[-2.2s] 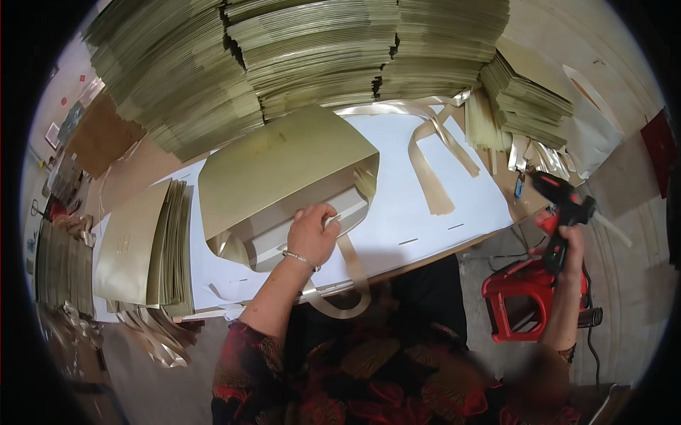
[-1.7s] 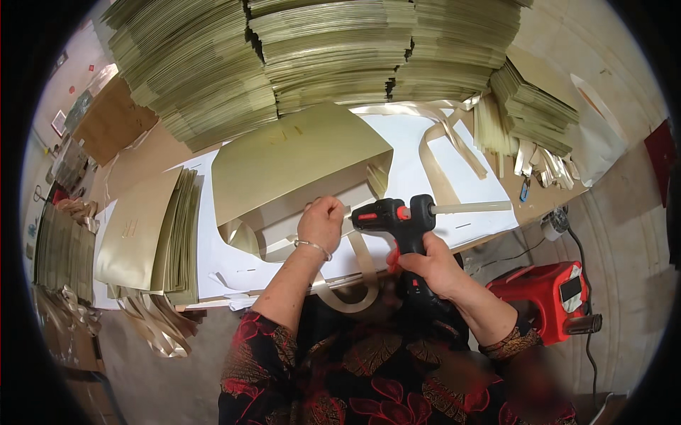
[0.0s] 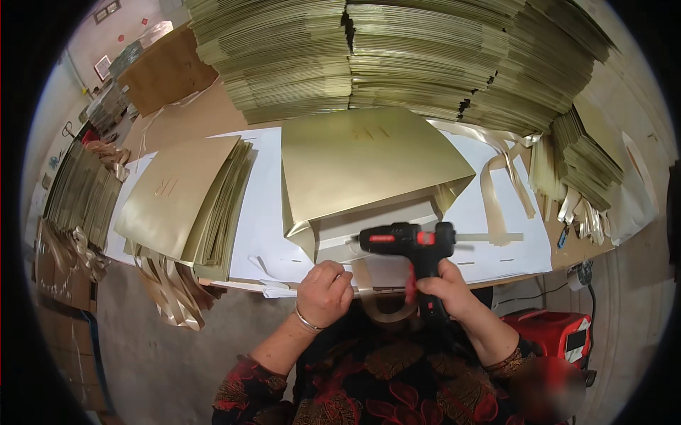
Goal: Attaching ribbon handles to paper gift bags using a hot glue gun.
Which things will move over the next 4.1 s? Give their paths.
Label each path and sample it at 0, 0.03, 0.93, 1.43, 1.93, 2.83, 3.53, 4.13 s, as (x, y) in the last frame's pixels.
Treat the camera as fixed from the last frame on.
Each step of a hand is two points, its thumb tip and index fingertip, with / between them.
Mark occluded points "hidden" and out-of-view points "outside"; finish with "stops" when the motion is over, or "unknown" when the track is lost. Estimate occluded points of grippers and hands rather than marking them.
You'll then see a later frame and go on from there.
open gold paper gift bag: (367, 175) (366, 175) (364, 176) (369, 176) (360, 168) (363, 166) (350, 178) (347, 180)
black and red hot glue gun: (417, 250) (414, 253) (383, 237) (448, 237) (599, 262) (587, 278) stops
left hand: (345, 283)/(349, 276) (345, 283)/(349, 276) (347, 285)/(350, 279) (347, 283)/(351, 278) (319, 223)/(320, 217) (424, 244)/(426, 208) (398, 269)/(388, 218) (362, 233)/(345, 207)
right hand: (423, 286)/(413, 279) (419, 287)/(410, 281) (381, 270)/(378, 259) (452, 275)/(458, 233) (588, 274)/(601, 257) (435, 211)/(443, 204) (432, 215)/(437, 210) (442, 224)/(445, 212)

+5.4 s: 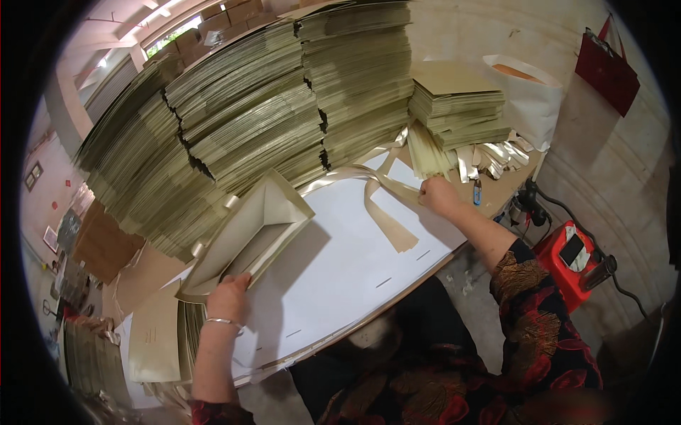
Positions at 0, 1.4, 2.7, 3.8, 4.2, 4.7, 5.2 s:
open gold paper gift bag: (247, 236) (273, 264) (278, 266) (264, 266) stops
champagne satin ribbon strip: (399, 188) (325, 271) (327, 292) (372, 348) (347, 309) (342, 324) (344, 356)
left hand: (238, 296)/(247, 277) (283, 302)/(275, 297) (288, 308)/(286, 304) (281, 313)/(269, 301) (295, 277)/(283, 257) (299, 274)/(297, 268) (299, 274)/(296, 269)
right hand: (425, 195)/(422, 192) (310, 298)/(306, 289) (305, 333)/(312, 325) (596, 310)/(596, 319) (322, 288)/(321, 287) (315, 284)/(320, 289) (309, 288)/(314, 294)

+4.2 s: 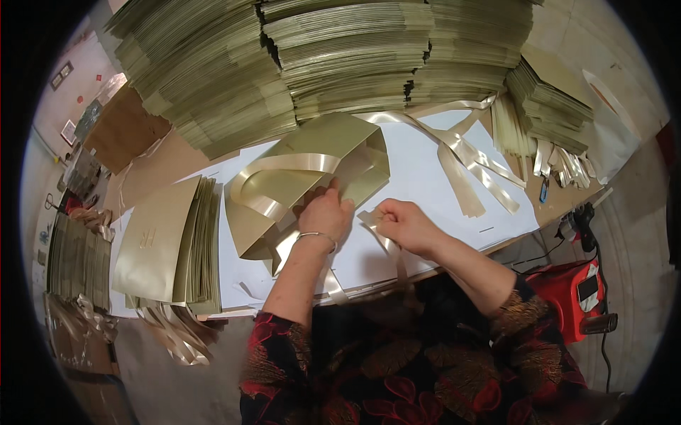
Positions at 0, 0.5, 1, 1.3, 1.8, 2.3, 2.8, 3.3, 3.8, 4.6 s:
champagne satin ribbon strip: (396, 260) (376, 274) (366, 310) (367, 313) (365, 315) (366, 317) (366, 320) (364, 316) (355, 306) (365, 310)
left hand: (340, 205)/(332, 179) (344, 202)/(344, 195) (345, 202)/(342, 196) (344, 198)/(345, 195) (346, 197)/(347, 198) (349, 202)/(339, 194) (345, 204)/(336, 196) (282, 236)/(276, 226) (292, 264)/(290, 258) (354, 241)/(355, 226)
right hand: (375, 228)/(373, 226) (363, 221)/(366, 227) (354, 222)/(358, 231) (358, 220)/(360, 228) (354, 220)/(356, 226) (358, 222)/(367, 234) (355, 226)/(379, 227) (351, 197)/(356, 188) (373, 222)/(372, 216) (389, 225)/(390, 224)

